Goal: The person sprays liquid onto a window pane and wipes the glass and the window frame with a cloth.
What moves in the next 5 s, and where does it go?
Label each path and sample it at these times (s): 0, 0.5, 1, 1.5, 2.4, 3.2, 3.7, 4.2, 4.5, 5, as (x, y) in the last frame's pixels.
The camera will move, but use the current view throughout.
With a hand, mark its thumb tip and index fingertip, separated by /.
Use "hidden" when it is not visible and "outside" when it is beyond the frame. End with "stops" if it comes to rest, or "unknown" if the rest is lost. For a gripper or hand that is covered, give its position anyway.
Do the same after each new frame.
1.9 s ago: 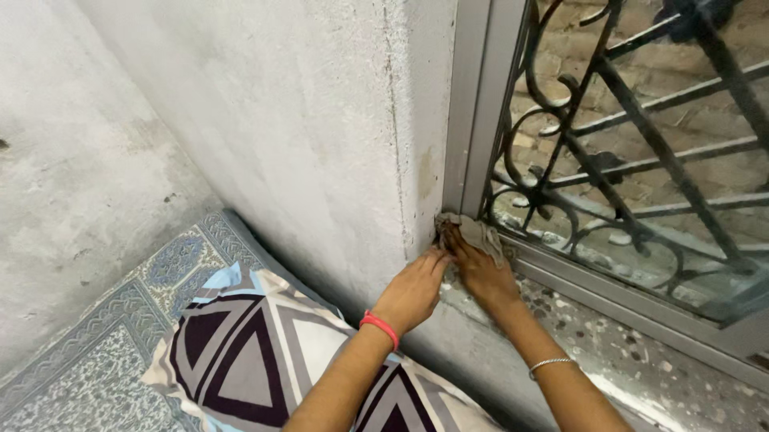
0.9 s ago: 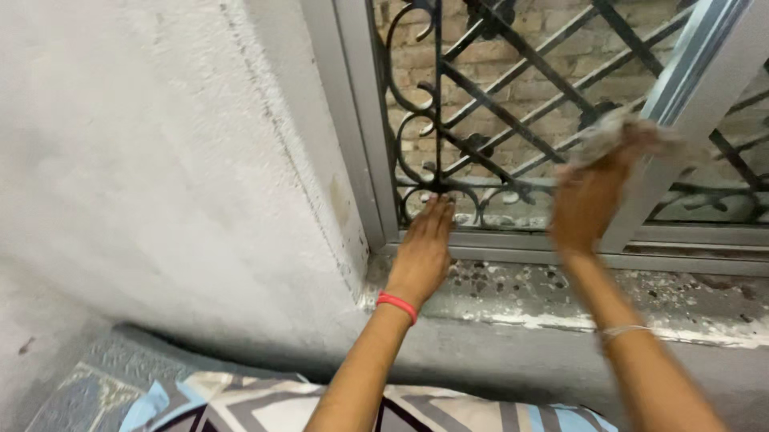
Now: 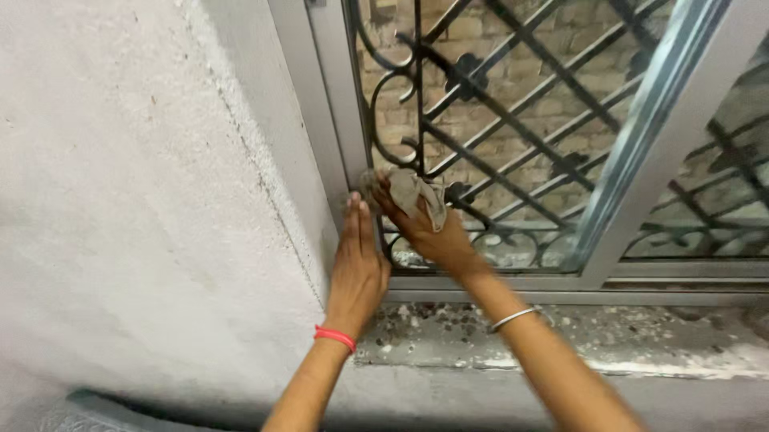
grey-brown cleaning cloth: (410, 194) (592, 80) outside outside outside outside outside outside outside outside
left hand: (374, 252)/(360, 201) (382, 212)/(383, 134) (366, 180)/(381, 129) (347, 148)/(367, 84) outside outside outside outside outside outside
right hand: (401, 218)/(389, 187) (504, 110)/(520, 101) (600, 15)/outside outside outside outside outside (672, 2)/outside outside outside

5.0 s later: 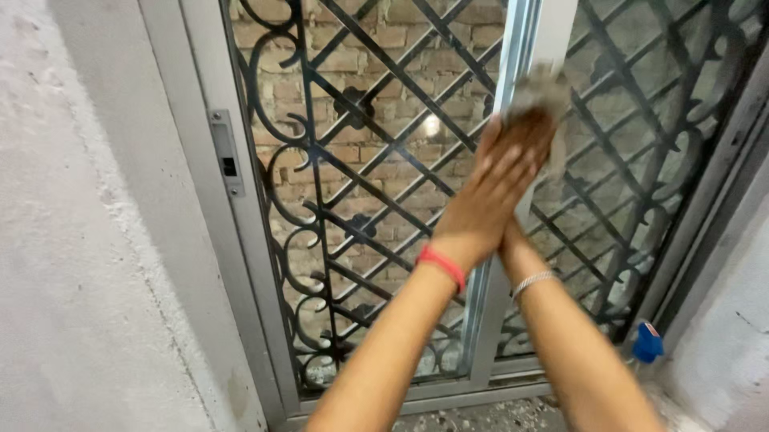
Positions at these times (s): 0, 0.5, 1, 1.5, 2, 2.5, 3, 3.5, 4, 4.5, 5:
grey-brown cleaning cloth: (541, 98) (507, 264) (532, 204) (495, 367) (475, 377) outside (432, 389) (464, 307) (459, 342) (455, 370) (439, 383)
left hand: (510, 202)/(535, 161) (462, 329)/(488, 294) (479, 275)/(510, 251) (462, 417)/(484, 390) outside/(480, 417) outside/(407, 415) outside/(369, 398) (369, 395)/(373, 382) (376, 389)/(379, 380) (375, 396)/(381, 380) (307, 431)/(315, 399)
right hand: (477, 180)/(501, 147) (476, 223)/(500, 198) (488, 238)/(485, 222) (462, 366)/(478, 357) (475, 406)/(478, 379) (416, 418)/(418, 404) (440, 402)/(436, 369) (463, 312)/(454, 302) (464, 334)/(469, 336) (451, 365)/(445, 366) (432, 391)/(424, 383)

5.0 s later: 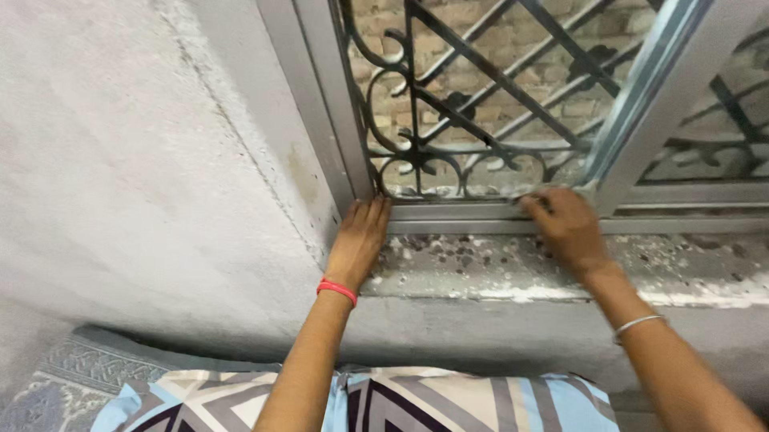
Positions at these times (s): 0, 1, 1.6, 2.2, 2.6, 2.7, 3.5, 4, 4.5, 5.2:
grey-brown cleaning cloth: (550, 196) (534, 196) (525, 196) (396, 203) (397, 213) (387, 203) (391, 219) (384, 213) (450, 217) (678, 249)
left hand: (379, 232)/(388, 201) (365, 234)/(371, 201) (345, 230)/(352, 191) stops
right hand: (537, 205)/(528, 194) (517, 210)/(514, 194) (517, 208)/(509, 196) (376, 211)/(367, 195) (385, 226)/(371, 218) (406, 222)/(380, 196) (381, 227)/(383, 218) (377, 225)/(367, 206) (453, 232)/(440, 218) (698, 235)/(706, 214)

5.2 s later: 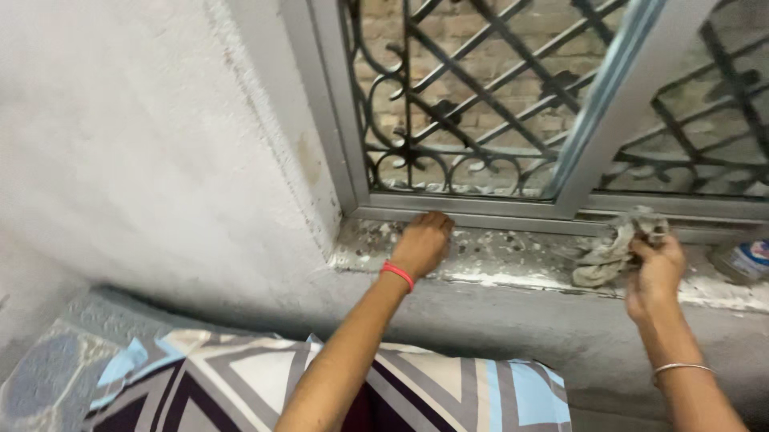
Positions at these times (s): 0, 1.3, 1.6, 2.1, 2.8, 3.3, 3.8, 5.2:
grey-brown cleaning cloth: (618, 247) (520, 216) (386, 210) (560, 219) (372, 213) (561, 226) (382, 223) (495, 200)
left hand: (442, 240)/(450, 223) (387, 224)/(395, 210) (385, 213)/(393, 199) (361, 231)/(366, 210) (357, 222)/(359, 194) (387, 228)/(390, 205) (368, 226)/(375, 207) (498, 187)/(510, 166)
right hand: (633, 236)/(641, 219) (521, 219)/(533, 210) (394, 207)/(402, 197) (561, 227)/(565, 207) (367, 222)/(366, 198) (564, 238)/(563, 215) (395, 218)/(395, 207) (486, 217)/(511, 177)

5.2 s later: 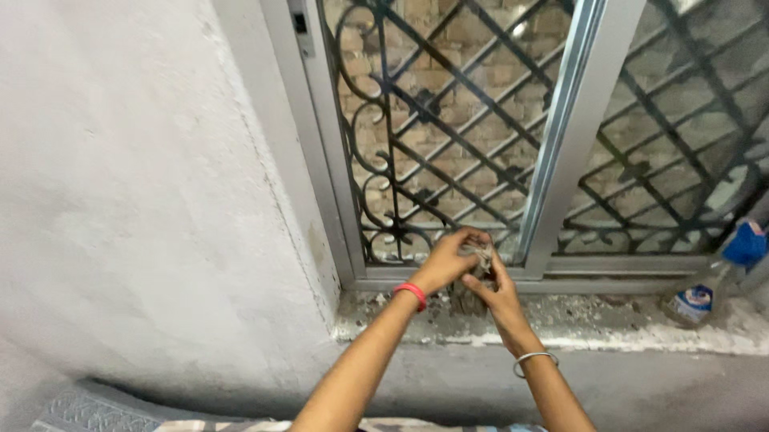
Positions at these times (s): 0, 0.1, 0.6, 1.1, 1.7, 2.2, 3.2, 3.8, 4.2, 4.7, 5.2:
grey-brown cleaning cloth: (476, 266) (479, 250) outside outside (458, 9) outside (325, 20) (392, 3) outside (368, 86) (401, 229)
sliding glass window pane with latch: (445, 120) (445, 120) (445, 120) (445, 120) (445, 120) (445, 120) (436, 55) (502, 45) (488, 111) stops
left hand: (477, 256)/(485, 239) (490, 243)/(489, 216) (392, 64)/(393, 16) (364, 21)/outside (333, 24)/outside (318, 60)/(284, 7) (325, 118)/(291, 71) (343, 70)/(321, 30) (329, 54)/(311, 17) (347, 127)/(341, 102) (361, 222)/(356, 205)
right hand: (470, 280)/(487, 247) (482, 254)/(491, 225) (498, 7)/outside outside (455, 15)/outside outside (310, 36)/(289, 5) (390, 22)/outside outside (362, 103)/(379, 83) (386, 248)/(378, 229)

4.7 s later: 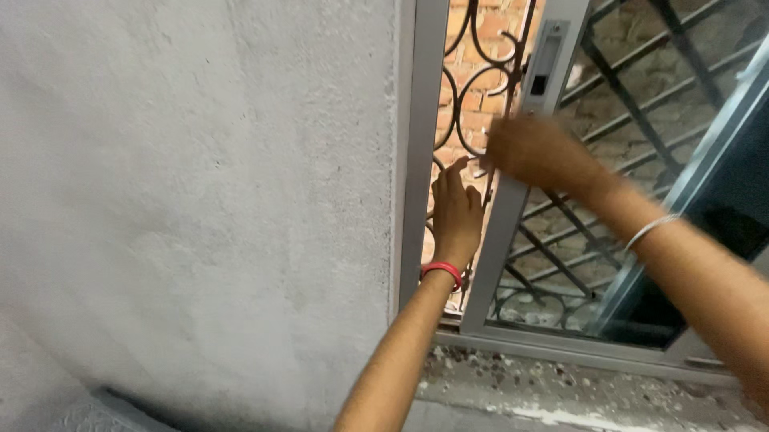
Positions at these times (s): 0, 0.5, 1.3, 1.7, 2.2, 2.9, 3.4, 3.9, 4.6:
grey-brown cleaning cloth: (495, 150) (485, 290) (456, 325) (449, 343) (436, 294) (463, 242) (479, 209) (481, 230) (498, 234)
left hand: (471, 189)/(466, 162) (451, 281)/(445, 260) (435, 340)/(435, 332) (430, 325)/(430, 315) (451, 302)/(451, 291) (452, 233)/(460, 224) (462, 183)/(476, 186) (490, 203)/(504, 214) (473, 191)/(506, 221)
right hand: (486, 166)/(505, 148) (466, 308)/(459, 287) (456, 330)/(452, 316) (450, 336)/(444, 325) (444, 301)/(438, 281) (486, 269)/(508, 211) (568, 242)/(603, 206) (537, 261)/(566, 220) (548, 270)/(572, 220)

